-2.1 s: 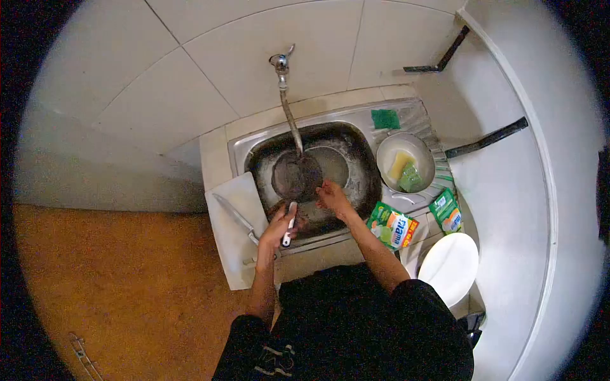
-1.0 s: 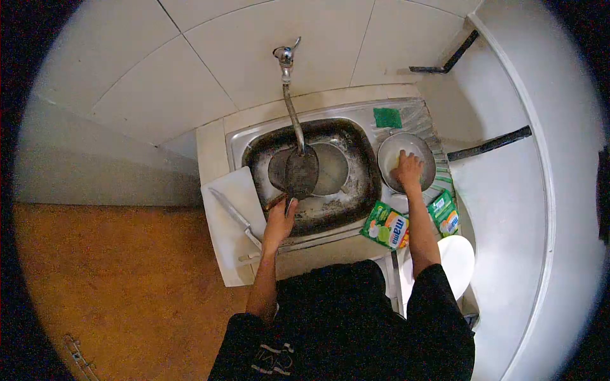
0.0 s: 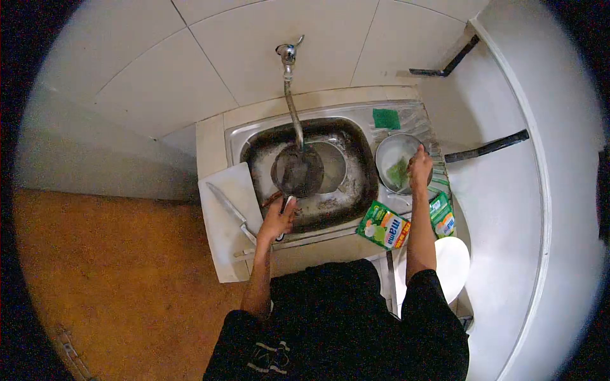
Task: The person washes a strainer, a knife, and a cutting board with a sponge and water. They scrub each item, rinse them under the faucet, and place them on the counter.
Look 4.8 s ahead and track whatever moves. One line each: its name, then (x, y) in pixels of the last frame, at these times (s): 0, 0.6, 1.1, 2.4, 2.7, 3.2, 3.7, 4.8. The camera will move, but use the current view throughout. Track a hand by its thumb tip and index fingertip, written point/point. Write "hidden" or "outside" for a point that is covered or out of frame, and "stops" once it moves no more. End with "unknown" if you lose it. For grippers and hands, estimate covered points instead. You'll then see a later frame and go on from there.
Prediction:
dark mesh strainer with handle: (297, 172) (292, 175) (270, 164) (279, 174) (283, 177) (284, 177) (289, 179) (288, 187)
yellow sponge: (419, 158) (380, 160) (332, 174) (273, 183) (292, 187) (291, 190) (295, 197) (299, 188)
left hand: (294, 200)/(292, 209) (292, 203)/(287, 201) (274, 202)/(270, 202) (287, 214)/(283, 207) (289, 217)/(285, 213) (294, 215)/(290, 209) (298, 220)/(292, 219) (294, 230)/(286, 222)
right hand: (419, 147)/(416, 158) (376, 163)/(386, 149) (333, 177)/(331, 169) (284, 172)/(279, 174) (310, 154)/(281, 161) (298, 167)/(281, 172) (302, 172)/(282, 175) (311, 158)/(287, 162)

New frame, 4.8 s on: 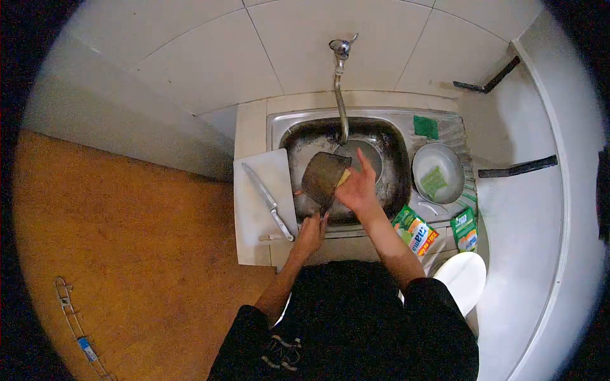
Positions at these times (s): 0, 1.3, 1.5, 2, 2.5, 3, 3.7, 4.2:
dark mesh strainer with handle: (325, 178) (327, 178) (331, 178) (332, 182) (332, 180) (330, 185) (340, 186) (334, 187)
yellow sponge: (340, 179) (322, 199) (320, 202) hidden hidden hidden hidden (346, 205)
left hand: (324, 221)/(318, 213) (295, 174)/(323, 178) (302, 176)/(322, 178) (303, 179)/(325, 179) (309, 180)/(325, 176) (309, 190)/(321, 185) (323, 179)/(336, 180) (329, 187)/(322, 175)
right hand: (356, 152)/(331, 152) (325, 219)/(327, 205) (315, 218)/(315, 202) (317, 233)/(318, 204) (318, 225)/(320, 209) (336, 192)/(318, 192) (331, 215)/(331, 207) (350, 189)/(337, 189)

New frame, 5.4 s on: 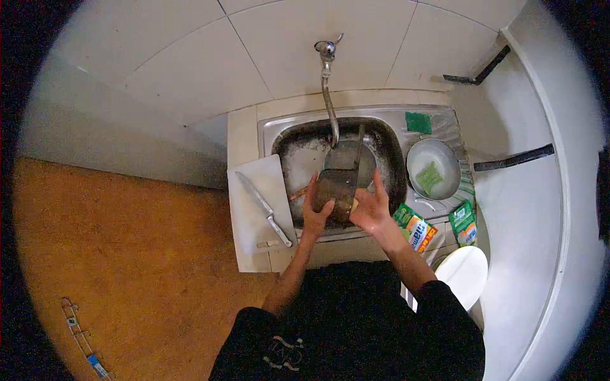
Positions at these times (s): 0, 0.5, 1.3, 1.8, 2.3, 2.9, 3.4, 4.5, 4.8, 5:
dark mesh strainer with handle: (336, 193) (336, 198) (343, 195) (344, 201) (349, 203) (334, 177) (333, 177) (346, 174) (355, 182) (357, 180)
yellow sponge: (350, 206) (339, 217) (346, 218) (350, 218) (364, 233) (355, 199) (341, 198) (340, 200) (350, 203) (344, 202)
left hand: (336, 202)/(315, 173) (334, 198)/(322, 178) (322, 192)/(337, 187) (313, 191)/(335, 189) (315, 192)/(345, 196) (335, 212)/(337, 196) (318, 207)/(337, 193) (306, 188)/(344, 186) (312, 191)/(351, 203) (312, 191)/(349, 201)
right hand: (373, 173)/(339, 178) (345, 199)/(337, 208) (341, 229)/(340, 222) (355, 235)/(353, 216) (362, 246)/(352, 233) (345, 205)/(342, 198) (337, 205)/(332, 208) (347, 215)/(337, 193) (360, 218)/(346, 200) (341, 222)/(338, 192)

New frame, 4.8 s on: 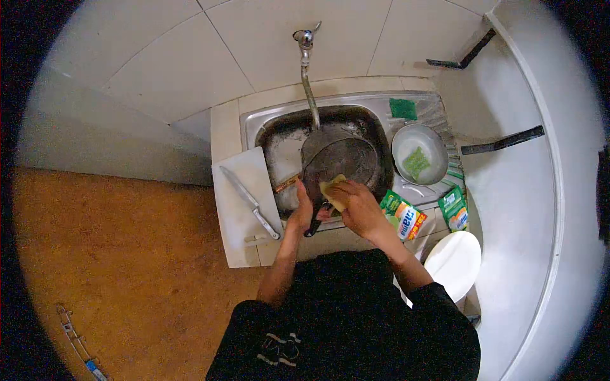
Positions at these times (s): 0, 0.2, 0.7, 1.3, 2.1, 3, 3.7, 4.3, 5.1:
dark mesh strainer with handle: (338, 170) (341, 168) (338, 170) (343, 172) (354, 171) (355, 171) (353, 172) (350, 172) (341, 168)
yellow sponge: (334, 191) (327, 190) (330, 196) (343, 195) (340, 197) (337, 195) (357, 191) (333, 193) (355, 185)
left hand: (295, 181)/(335, 192) (294, 181)/(333, 190) (294, 180)/(334, 190) (299, 180)/(336, 194) (317, 182)/(343, 198) (313, 179)/(340, 192) (307, 178)/(344, 198) (304, 182)/(315, 179) (319, 180)/(317, 184)
right hand: (344, 206)/(329, 188) (325, 211)/(320, 180) (326, 216)/(321, 191) (356, 204)/(340, 186) (347, 207)/(338, 191) (335, 214)/(335, 186) (361, 203)/(355, 183) (340, 205)/(334, 184) (365, 205)/(356, 185)

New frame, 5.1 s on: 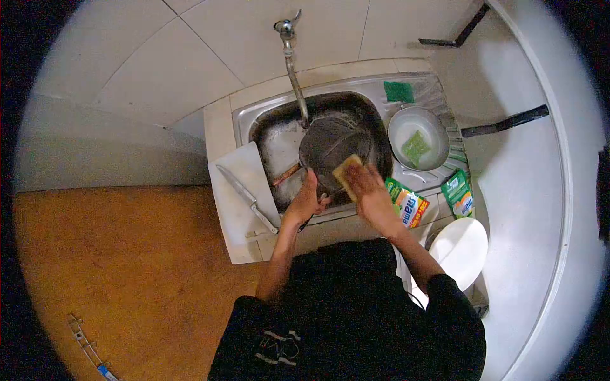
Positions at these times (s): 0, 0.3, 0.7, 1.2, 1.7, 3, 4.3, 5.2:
dark mesh strainer with handle: (335, 158) (335, 158) (330, 156) (328, 161) (329, 161) (314, 161) (310, 133) (302, 128)
yellow sponge: (349, 175) (364, 182) (387, 168) (338, 184) (321, 195) (406, 137) stops
light green scouring pad: (415, 148) (415, 148) (415, 148) (415, 148) (415, 148) (420, 149) (423, 150) (398, 133)
left hand: (311, 172)/(312, 175) (310, 173)/(320, 171) (301, 170)/(322, 179) (284, 172)/(317, 185) (284, 176)/(320, 186) (284, 172)/(315, 192) (297, 134)/(321, 152) (303, 139)/(295, 138)
right hand: (360, 195)/(349, 175) (376, 199)/(365, 184) (396, 178)/(390, 166) (343, 200)/(333, 177) (329, 203)/(319, 185) (418, 149)/(431, 134) (420, 141)/(419, 140) (392, 132)/(397, 128)

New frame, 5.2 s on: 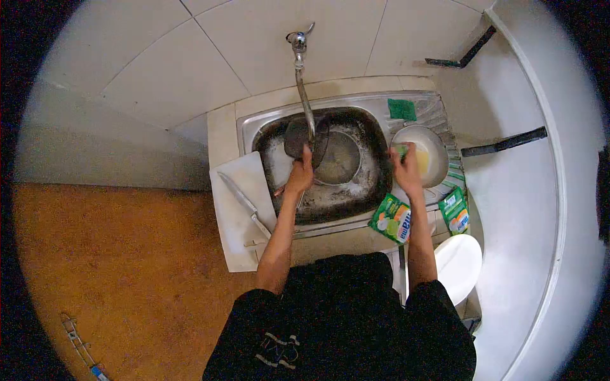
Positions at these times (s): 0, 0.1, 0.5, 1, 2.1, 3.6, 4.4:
dark mesh strainer with handle: (306, 141) (305, 149) (304, 169) (304, 174) (304, 172) (313, 167) (310, 169)
light green scouring pad: (400, 150) (374, 153) (342, 163) (326, 173) (326, 167) hidden hidden
left hand: (307, 152)/(299, 150) (306, 164)/(299, 159) (298, 179)/(310, 189) (299, 183)/(312, 199) (296, 184)/(312, 197) (313, 189)/(314, 189) (309, 185)/(325, 194)
right hand: (395, 150)/(400, 147) (374, 154)/(378, 149) (333, 161)/(339, 156) (326, 181)/(324, 170) (332, 176)/(325, 168) (313, 166)/(300, 167) (324, 149)/(297, 153)

